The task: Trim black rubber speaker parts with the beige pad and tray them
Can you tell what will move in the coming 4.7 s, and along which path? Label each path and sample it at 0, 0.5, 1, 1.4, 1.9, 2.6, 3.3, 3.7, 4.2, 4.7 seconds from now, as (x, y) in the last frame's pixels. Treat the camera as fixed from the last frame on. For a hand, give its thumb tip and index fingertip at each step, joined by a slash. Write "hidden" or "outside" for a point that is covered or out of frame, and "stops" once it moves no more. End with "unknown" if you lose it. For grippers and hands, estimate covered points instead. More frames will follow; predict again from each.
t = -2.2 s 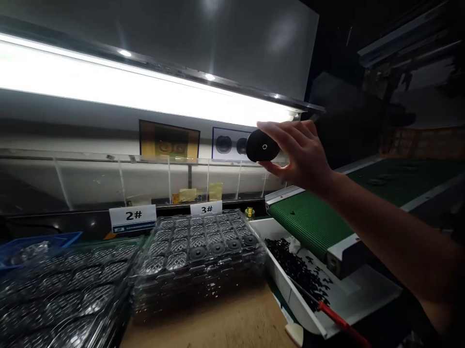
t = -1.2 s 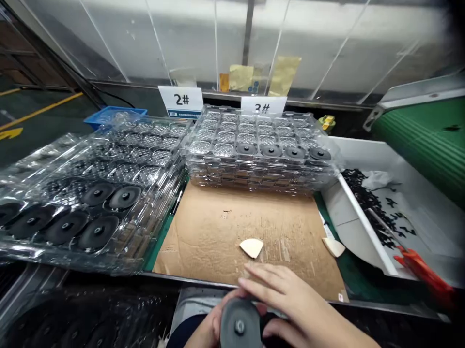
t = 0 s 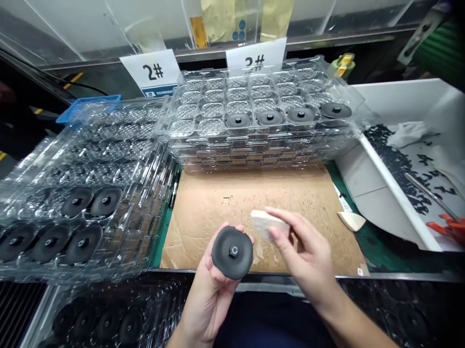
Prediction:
black rubber speaker part: (232, 252) (246, 262) (244, 243) (241, 242) (243, 245) (245, 250) (247, 257) (253, 262) (252, 268) (258, 297)
beige wedge-shaped pad: (269, 224) (268, 246) (269, 250) (269, 253) (264, 245) (257, 242) (254, 280) (273, 272) (276, 267) hidden
left hand: (223, 264)/(224, 227) (239, 279)/(239, 233) (225, 242)/(244, 227) (224, 236)/(247, 228) (225, 239)/(246, 230) (254, 247)/(246, 223) (247, 274)/(244, 231) (253, 283)/(246, 232) (250, 295)/(242, 236) (256, 279)/(264, 252)
right hand: (273, 232)/(267, 213) (272, 246)/(264, 237) (272, 250)/(263, 240) (271, 252)/(261, 241) (268, 248)/(257, 238) (276, 249)/(258, 229) (269, 278)/(245, 263) (299, 282)/(271, 263) (299, 277)/(271, 256) (273, 285)/(240, 288)

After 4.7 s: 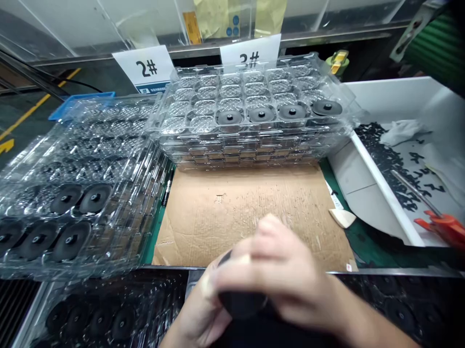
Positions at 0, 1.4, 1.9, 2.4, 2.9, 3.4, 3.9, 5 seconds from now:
black rubber speaker part: (240, 292) (231, 258) (231, 257) (230, 256) (229, 261) (225, 258) (223, 269) (229, 259)
beige wedge-shaped pad: hidden (262, 229) (263, 229) (262, 229) (262, 222) (251, 238) (254, 246) (254, 245)
left hand: (239, 274)/(250, 249) (209, 260)/(233, 231) (210, 257)/(233, 232) (210, 260)/(231, 232) (210, 269)/(228, 233) (213, 267)/(221, 232) (209, 286)/(219, 239) (212, 237)/(244, 241)
right hand: (248, 279)/(218, 283) (265, 235)/(259, 219) (266, 236)/(259, 219) (266, 235)/(259, 218) (262, 224)/(257, 214) (257, 243)/(249, 230) (253, 250)/(244, 238) (253, 244)/(246, 236)

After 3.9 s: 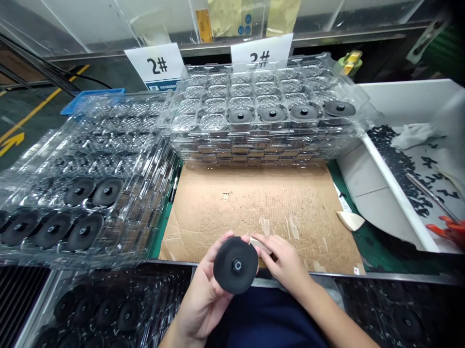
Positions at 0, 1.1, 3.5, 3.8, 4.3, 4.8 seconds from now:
black rubber speaker part: (235, 265) (237, 256) (244, 279) (239, 272) (241, 268) (233, 263)
beige wedge-shaped pad: (260, 245) (260, 244) hidden (258, 243) (244, 245) (241, 239)
left hand: (223, 281)/(230, 236) (221, 234)/(252, 240) (226, 282)/(237, 247) (221, 278)/(239, 240) (234, 268)/(239, 244) (230, 265)/(228, 233)
right hand: (259, 249)/(251, 237) (259, 243)/(252, 235) (260, 263)/(231, 257) (271, 241)/(260, 228) (253, 261)/(226, 253) (253, 252)/(226, 245)

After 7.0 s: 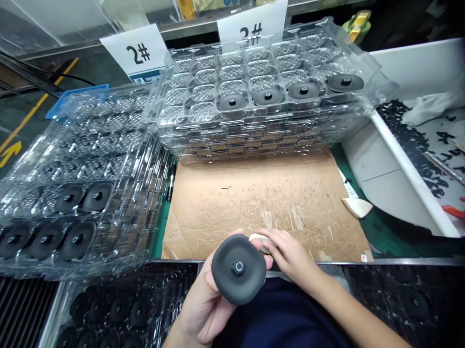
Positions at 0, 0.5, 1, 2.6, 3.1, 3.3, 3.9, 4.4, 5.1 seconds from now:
black rubber speaker part: (238, 269) (242, 287) (241, 256) (230, 278) (226, 263) (223, 269) (241, 318) outside (256, 313)
beige wedge-shaped pad: (259, 240) (227, 245) (250, 213) (195, 262) (261, 219) stops
left hand: (230, 270)/(239, 237) (239, 264)/(246, 248) (224, 257)/(240, 231) (216, 261)/(233, 234) (199, 265)/(226, 232) (194, 266)/(227, 239) (246, 332)/(201, 285) unknown
right hand: (271, 240)/(258, 231) (249, 260)/(226, 254) (261, 222)/(242, 215) (243, 244)/(213, 249) (274, 225)/(263, 215) (270, 237)/(257, 232) (278, 294)/(275, 289) unknown

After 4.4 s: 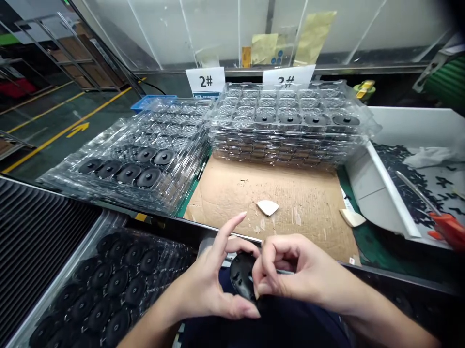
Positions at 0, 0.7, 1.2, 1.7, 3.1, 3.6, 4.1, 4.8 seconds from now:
black rubber speaker part: (244, 276) (252, 245) (128, 151) hidden hidden hidden (127, 152) (127, 152)
black rubber speaker part: hidden hidden hidden hidden outside hidden hidden (233, 210)
left hand: (259, 329)/(241, 217) (252, 226)/(243, 239) (125, 146)/(122, 145) (117, 151)/(111, 145) (219, 184)/(222, 184) (219, 185)/(223, 185) (225, 187)/(229, 188) (221, 205)/(234, 200)
right hand: (264, 295)/(275, 286) (280, 199)/(270, 199) (265, 180)/(259, 183) (265, 183)/(257, 186) (344, 122)/(331, 120) unknown

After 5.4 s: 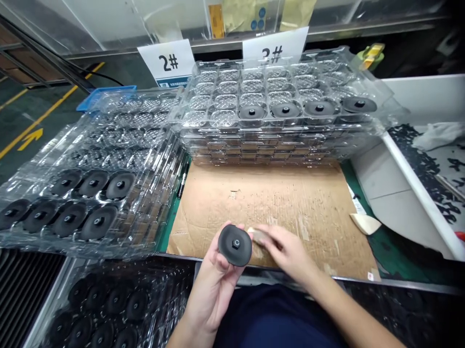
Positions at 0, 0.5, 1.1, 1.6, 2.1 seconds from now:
beige wedge-shaped pad: (256, 235) (224, 230) (247, 245) (262, 231) (267, 224)
black rubber speaker part: (235, 245) (233, 263) (247, 287) (259, 309) (253, 271)
left hand: (222, 252)/(228, 225) (240, 262)/(238, 231) unknown
right hand: (263, 239)/(252, 229) (253, 270)/(231, 249) (276, 279)/(247, 265) (270, 238)/(253, 230) (272, 228)/(264, 217)

